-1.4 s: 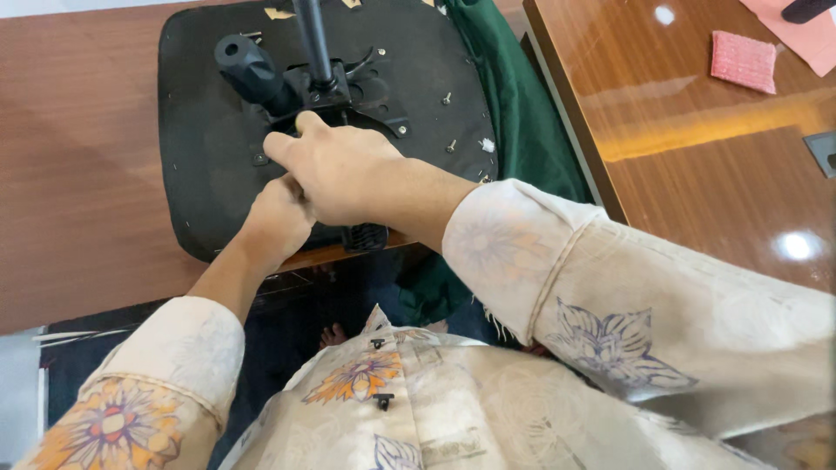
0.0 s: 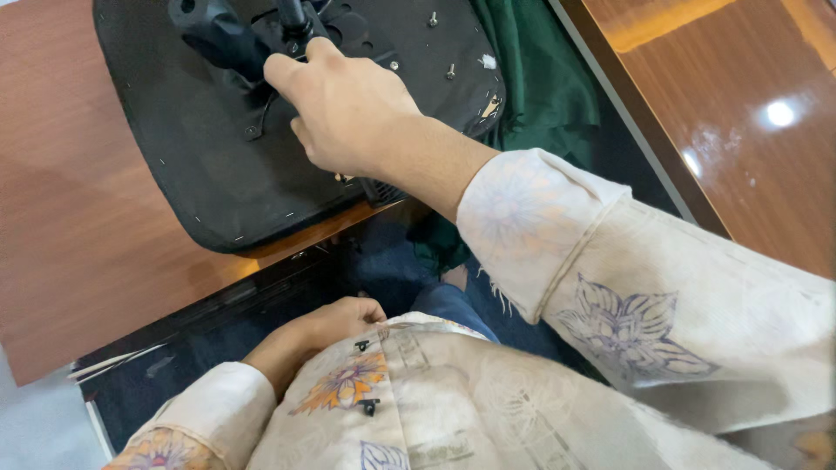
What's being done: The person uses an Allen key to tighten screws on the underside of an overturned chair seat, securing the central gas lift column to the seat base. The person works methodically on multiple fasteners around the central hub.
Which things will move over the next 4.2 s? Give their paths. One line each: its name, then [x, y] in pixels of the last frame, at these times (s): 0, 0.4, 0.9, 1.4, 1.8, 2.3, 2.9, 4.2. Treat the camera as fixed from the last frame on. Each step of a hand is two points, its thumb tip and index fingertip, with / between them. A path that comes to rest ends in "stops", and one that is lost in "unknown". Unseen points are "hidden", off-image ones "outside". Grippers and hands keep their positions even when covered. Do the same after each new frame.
small dark metal screw: hidden hidden hidden [331, 190] [332, 204] [332, 208] [329, 210] hidden
left hand: [390, 334]/[383, 332] [378, 355]/[383, 346] [328, 194]/[310, 176] [344, 197]/[336, 184] [350, 207]/[333, 184] [349, 212]/[330, 198] [344, 214]/[331, 201] [349, 158]/[327, 132]
right hand: [305, 123]/[285, 75] [308, 116]/[290, 63] [319, 138]/[301, 92] [320, 148]/[311, 111] [306, 165]/[293, 128] [291, 174]/[270, 138] [309, 187]/[275, 135] [331, 170]/[299, 134]

